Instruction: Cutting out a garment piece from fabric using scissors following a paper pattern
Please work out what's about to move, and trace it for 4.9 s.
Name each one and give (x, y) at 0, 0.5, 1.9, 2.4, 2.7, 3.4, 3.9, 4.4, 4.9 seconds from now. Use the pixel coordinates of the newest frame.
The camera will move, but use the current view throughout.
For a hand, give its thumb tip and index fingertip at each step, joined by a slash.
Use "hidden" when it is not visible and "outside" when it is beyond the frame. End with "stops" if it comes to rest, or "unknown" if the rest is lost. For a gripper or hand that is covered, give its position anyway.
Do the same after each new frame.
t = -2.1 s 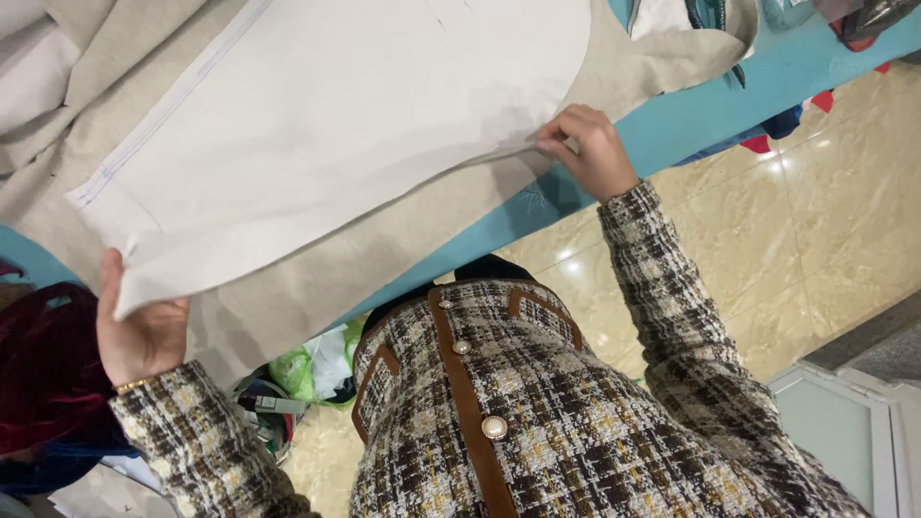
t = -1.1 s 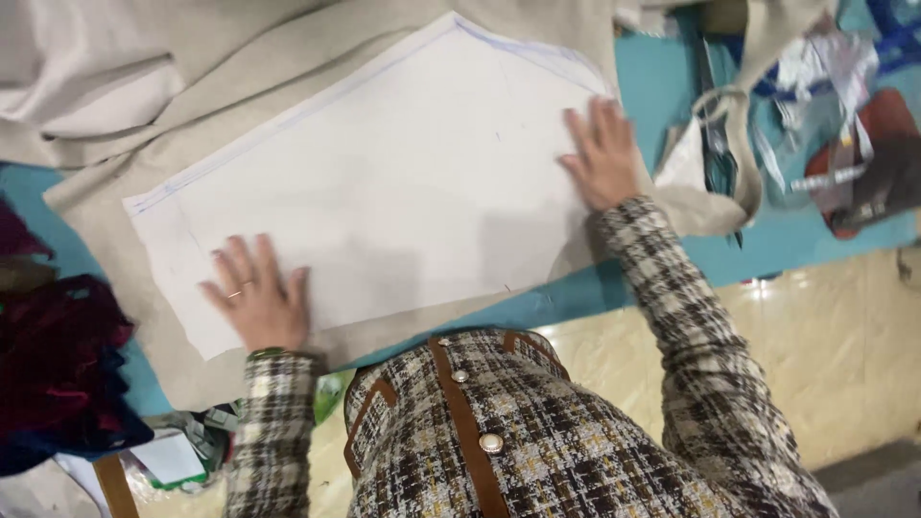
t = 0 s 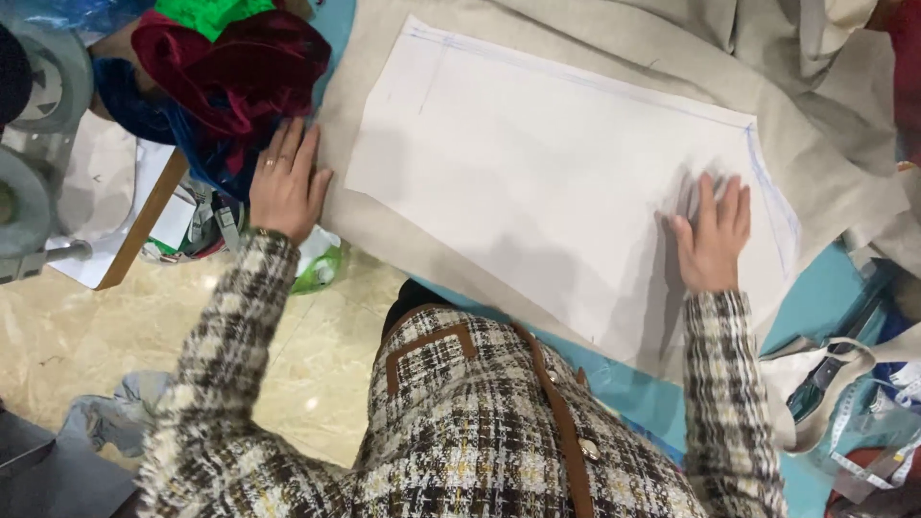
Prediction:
white paper pattern: (576, 187) (576, 187) (595, 208) (600, 207) (592, 208) (604, 213) (578, 192) (584, 181) (534, 184)
large beige fabric: (453, 270) (452, 266) (495, 296) stops
left hand: (327, 167)/(314, 127) (314, 180)/(296, 179) (363, 152)/(355, 153) (362, 157)/(354, 155) (364, 170)/(350, 168) (377, 134)/(368, 111) (552, 275)/(566, 222) (622, 302)/(664, 262) (646, 304)/(692, 260)
right hand: (675, 220)/(702, 181) (616, 301)/(648, 270) (699, 342)/(721, 333) (688, 347)/(707, 336) (668, 343)/(683, 331) (680, 354)/(690, 343) (746, 269)/(756, 277) (747, 257)/(751, 264) (769, 286)/(782, 286)

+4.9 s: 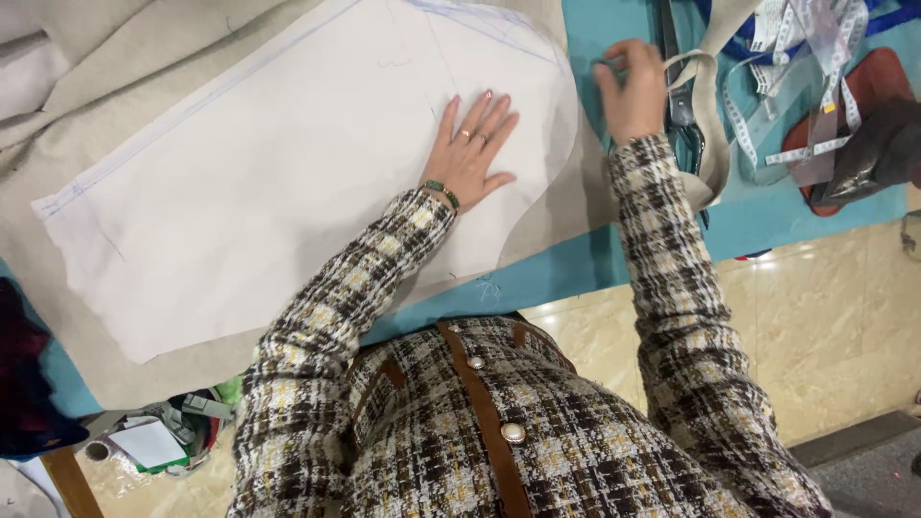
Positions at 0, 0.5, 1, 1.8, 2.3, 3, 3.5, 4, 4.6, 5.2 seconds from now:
white paper pattern: (324, 165) (324, 165) (324, 165) (324, 165) (324, 165) (324, 165) (384, 169) (354, 184) (350, 228) (345, 277)
large beige fabric: (245, 357) (245, 357) (245, 357) (245, 357) (299, 333) (344, 311) (365, 315) (355, 323) (360, 252) (313, 232)
large black tailor's scissors: (676, 94) (676, 94) (676, 94) (676, 94) (692, 100) (710, 108) (683, 92) stops
left hand: (517, 179)/(514, 111) (556, 168)/(555, 103) (320, 218)/(268, 177) (160, 293)/(92, 295) (160, 292)/(90, 289) (159, 249)/(83, 237) (132, 183)/(95, 171) (78, 217)/(78, 229) (249, 400)/(248, 400) (46, 263)/(39, 273)
right hand: (601, 66)/(608, 56) (602, 22)/(635, 10) (615, 19)/outside (710, 39)/(741, 34) outside (646, 45)/(652, 9) (617, 34)/(620, 17) (589, 40)/(597, 28) (633, 150)/(637, 140) (643, 73)/(651, 74)

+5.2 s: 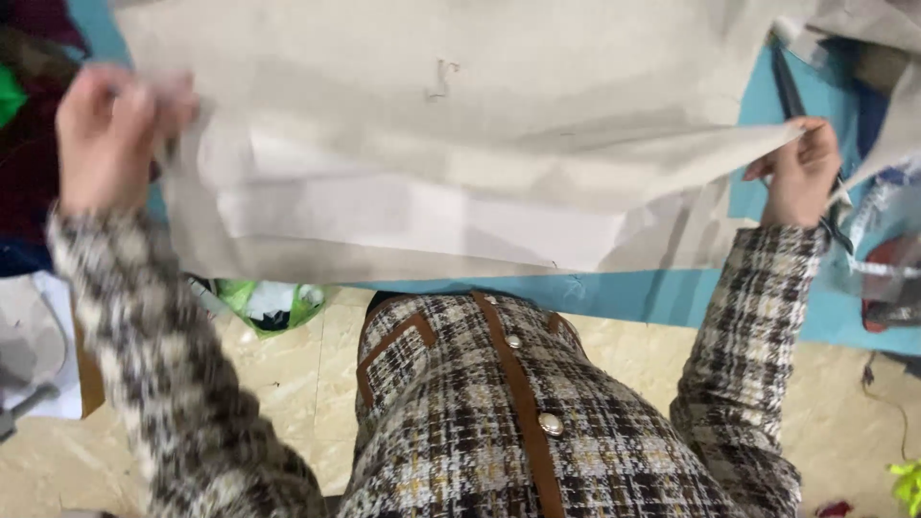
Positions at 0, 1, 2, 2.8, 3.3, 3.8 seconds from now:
white paper pattern: (432, 216) (460, 124) (473, 128) (479, 124) (470, 110) (483, 112)
large beige fabric: (432, 158) (408, 265) (426, 253) stops
left hand: (152, 89)/(139, 97) (223, 173)/(208, 187) (215, 120)/(200, 140) (220, 70)/(198, 72) (208, 45)/(192, 54) (232, 95)/(184, 67)
right hand: (777, 126)/(785, 129) (693, 202)/(698, 204) (653, 197)/(663, 223) (659, 45)/(694, 15) unknown

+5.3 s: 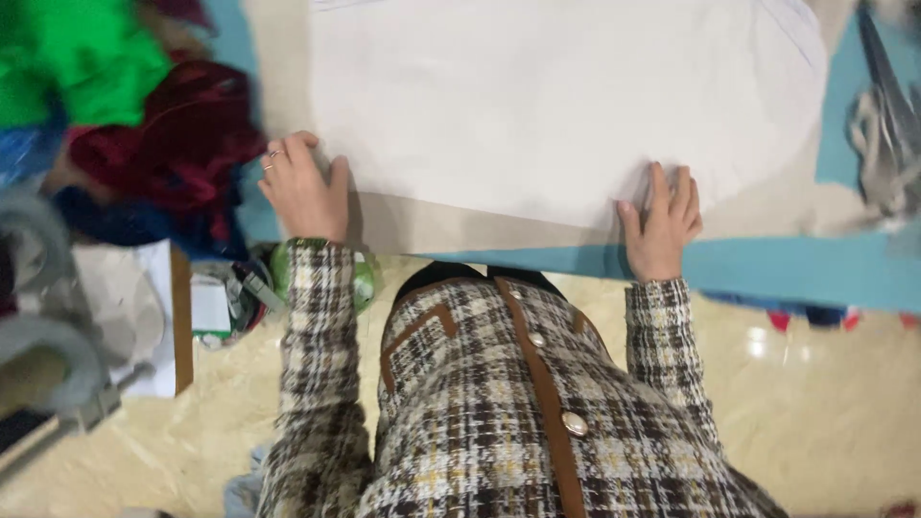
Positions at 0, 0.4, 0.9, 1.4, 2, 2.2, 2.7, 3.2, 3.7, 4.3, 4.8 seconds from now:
large beige fabric: (475, 233) (475, 233) (475, 233) (475, 233) (475, 233) (475, 233) (475, 233) (432, 225) (399, 245) (396, 245) (506, 183)
left hand: (346, 166)/(320, 146) (431, 211)/(426, 176) (473, 101)/(426, 46) (377, 115)/(314, 83) (702, 73)/(710, 0) (762, 86)/(777, 24) (684, 8)/outside outside outside outside (625, 45)/outside
right hand: (623, 200)/(659, 163) (696, 243)/(712, 227) (642, 220)/(668, 190) (748, 214)/(786, 190) (850, 53)/(880, 27) (851, 53)/(877, 39) outside outside outside outside (762, 97)/(808, 48)

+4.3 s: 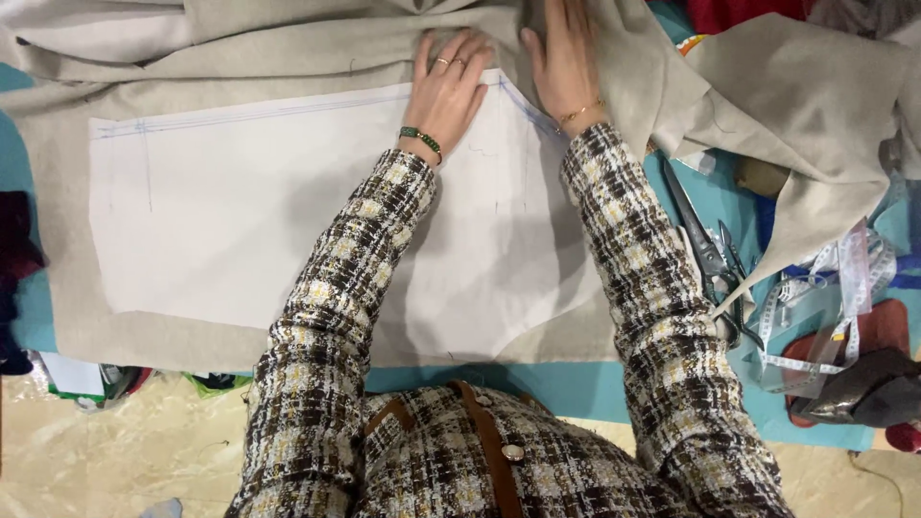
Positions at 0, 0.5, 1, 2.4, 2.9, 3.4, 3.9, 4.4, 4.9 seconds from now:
large beige fabric: (245, 345) (397, 270) (397, 270) (397, 270) (397, 270) (397, 270) (397, 270) (397, 270) (399, 288)
large black tailor's scissors: (708, 259) (708, 259) (724, 278) hidden (857, 281) (363, 438) outside outside outside
left hand: (485, 84)/(484, 51) (463, 178)/(445, 120) (609, 257)/(622, 203) (209, 198)/(156, 153) (261, 286)/(225, 235) (186, 317)/(173, 290) (149, 342)/(158, 335) (131, 355)/(140, 348) (135, 354)/(143, 349)
right hand: (528, 24)/outside (599, 231)/(636, 192) (702, 277)/(725, 259) unknown

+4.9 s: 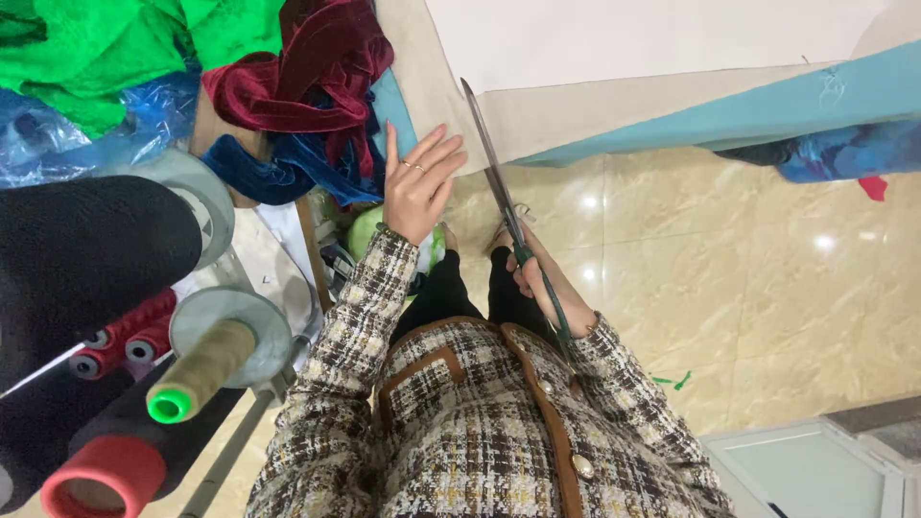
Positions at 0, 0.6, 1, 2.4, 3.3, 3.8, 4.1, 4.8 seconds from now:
large beige fabric: (597, 109) (602, 115) (603, 114) (603, 111) (605, 96) (609, 87) (632, 88) (786, 64)
large black tailor's scissors: (514, 230) (495, 185) (494, 182) (471, 122) (455, 59) (455, 50) (486, 77) (844, 210)
left hand: (456, 170)/(468, 157) (452, 170)/(463, 158) (450, 170)/(461, 159) (443, 175)/(455, 166) (442, 177)/(454, 169) (444, 176)/(455, 167) (436, 170)/(446, 158) (706, 167)/(736, 118)
right hand: (531, 262)/(514, 223) (513, 215)/(488, 195) (505, 213)/(479, 209) (476, 129)/(463, 161) (457, 54)/(446, 98) (450, 49)/(446, 91) (497, 76)/(476, 116) (904, 217)/(784, 249)

